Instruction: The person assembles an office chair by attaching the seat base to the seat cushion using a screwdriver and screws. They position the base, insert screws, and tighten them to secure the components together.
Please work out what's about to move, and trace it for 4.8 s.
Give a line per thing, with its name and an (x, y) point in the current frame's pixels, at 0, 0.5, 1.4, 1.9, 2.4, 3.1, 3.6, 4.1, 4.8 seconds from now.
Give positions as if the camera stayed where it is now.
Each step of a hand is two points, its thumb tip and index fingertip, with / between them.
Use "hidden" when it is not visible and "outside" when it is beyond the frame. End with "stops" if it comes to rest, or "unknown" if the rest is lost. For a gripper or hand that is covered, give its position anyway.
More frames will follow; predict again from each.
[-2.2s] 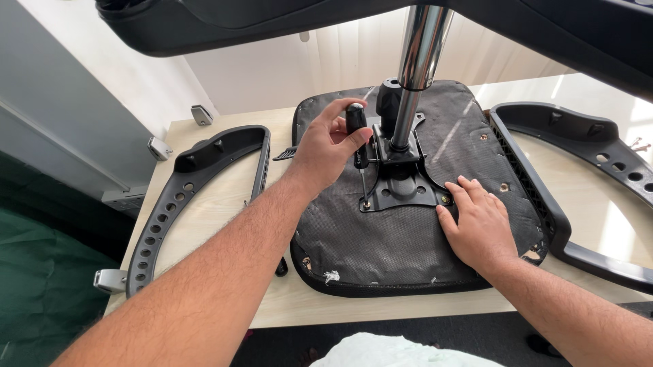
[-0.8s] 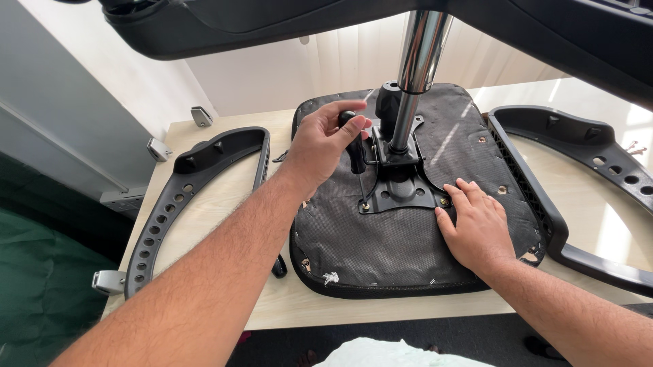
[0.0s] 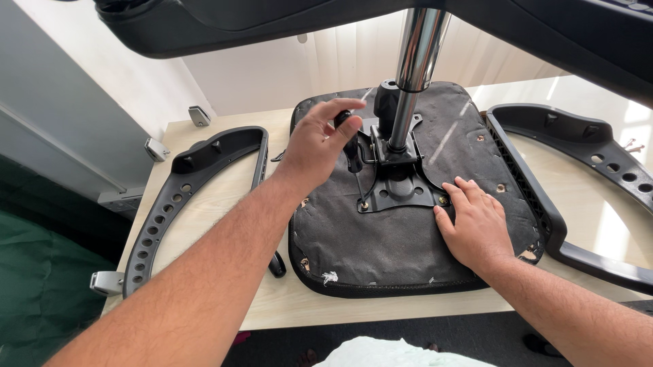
black-handled screwdriver: (352, 155) (354, 156) (350, 158) (348, 157) (351, 159) (357, 160) (357, 169) (364, 161) (365, 163)
left hand: (359, 119)/(361, 106) (360, 116)/(362, 109) (366, 124)/(337, 112) (344, 115)/(348, 89) (366, 133)/(354, 116) (365, 120)/(365, 108) (374, 125)/(355, 123) (381, 120)/(380, 126) (378, 124)/(378, 128)

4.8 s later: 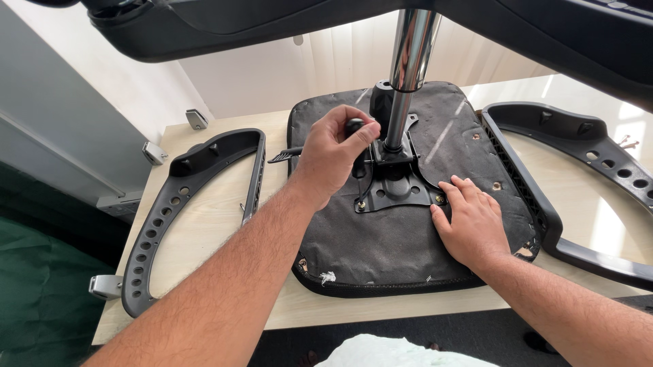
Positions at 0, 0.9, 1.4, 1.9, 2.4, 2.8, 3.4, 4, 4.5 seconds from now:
left hand: (371, 125)/(371, 129) (364, 114)/(346, 119) (345, 115)/(364, 129) (374, 121)/(375, 117) (352, 121)/(355, 110) (368, 117)/(359, 110) (374, 126)/(371, 110) (369, 127)/(369, 103) (350, 121)/(359, 94)

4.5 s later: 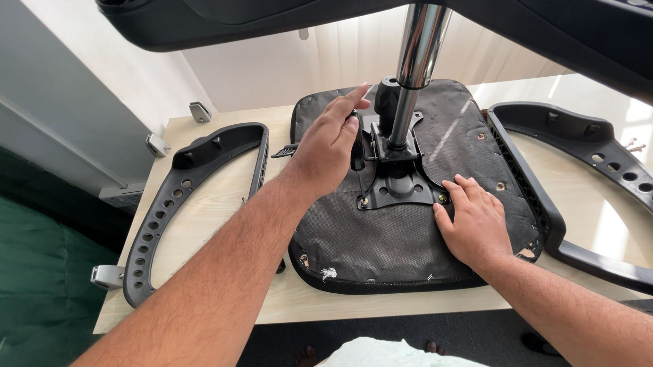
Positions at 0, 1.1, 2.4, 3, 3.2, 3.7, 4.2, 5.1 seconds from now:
left hand: (355, 115)/(365, 88) (370, 117)/(359, 110) (353, 101)/(365, 114) (373, 112)/(370, 114) (360, 102)/(381, 113) (358, 106)/(370, 115) (369, 115)/(359, 116) (366, 111)/(367, 120)

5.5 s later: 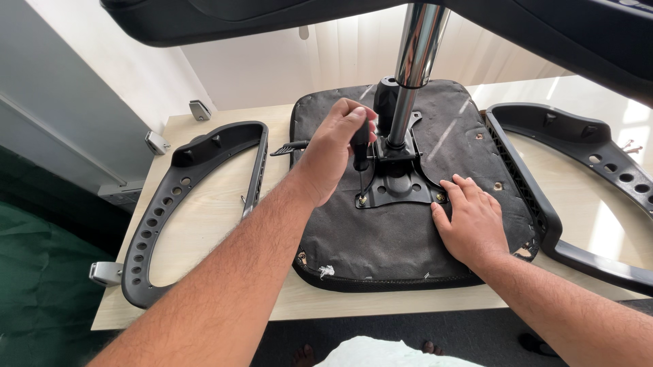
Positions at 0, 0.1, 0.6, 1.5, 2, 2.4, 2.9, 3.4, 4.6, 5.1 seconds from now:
black-handled screwdriver: (360, 154) (362, 156) (364, 156) (358, 157) (357, 157) (359, 168) (353, 167) (351, 168) (320, 197) (332, 206)
short brass-coloured screw: (362, 199) (362, 199) (363, 199) (362, 199) (362, 200) (362, 210) (363, 210) (388, 217) (405, 208) (421, 211)
left hand: (360, 110)/(370, 120) (368, 111)/(367, 119) (368, 114)/(386, 126) (360, 114)/(362, 121) (352, 105)/(375, 120) (378, 124)/(362, 125) (361, 120)/(345, 124) (333, 113)/(328, 123) (276, 148)/(282, 161) (289, 159)/(293, 172)
right hand: (435, 206)/(447, 180) (435, 206)/(447, 180) (435, 205)/(448, 180) (436, 206)/(448, 181) (436, 206)/(448, 180) (436, 205)/(448, 180) (437, 204)/(451, 176) (392, 223)/(375, 197) (417, 204)/(400, 202) (429, 213)/(415, 203)

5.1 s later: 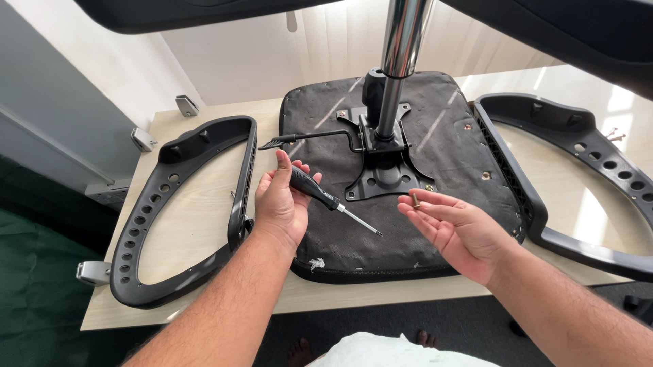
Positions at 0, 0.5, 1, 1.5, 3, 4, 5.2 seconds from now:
black-handled screwdriver: (326, 198) (339, 207) (346, 213) (356, 215) (362, 209) (470, 184) (425, 190)
black office chair seat with base: (397, 178) (397, 178) (397, 178) (397, 178) (397, 178) (397, 175) (384, 175)
short brass-coloured screw: (415, 201) (550, 175) (550, 188) (549, 201) hidden hidden hidden
left hand: (281, 151)/(286, 164) (292, 158)/(297, 171) (297, 165)/(303, 179) (307, 166)/(314, 179) (234, 218)/(222, 216) (311, 207)/(297, 220) (309, 167)/(307, 187)
right hand: (423, 202)/(410, 193) (546, 181)/(550, 172) (548, 203)/(553, 203) (567, 176)/(565, 182) (378, 224)/(382, 209) (467, 199)/(483, 184) (441, 201)/(449, 177)

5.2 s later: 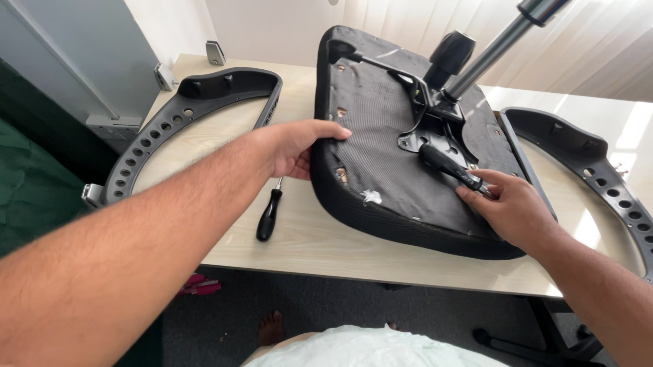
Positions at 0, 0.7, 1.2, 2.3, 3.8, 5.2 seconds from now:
black-handled screwdriver: (461, 174) (468, 166) (513, 149) (556, 198) (565, 198) (565, 198)
black office chair seat with base: (431, 149) (431, 137) (437, 138) (440, 135) (443, 139) (438, 157)
long metal screw: hidden (336, 213) (336, 213) hidden (333, 214) (455, 166)
left hand: (347, 132)/(335, 154) (361, 111)/(350, 127) (359, 116)/(346, 133) (354, 116)/(342, 133) (361, 113)/(349, 132) (342, 165)/(326, 177)
right hand: (461, 194)/(470, 176) (466, 190)/(474, 178) (512, 171)/(518, 170) (561, 194)/(562, 205) (336, 218)/(348, 213) (484, 148)/(411, 153)

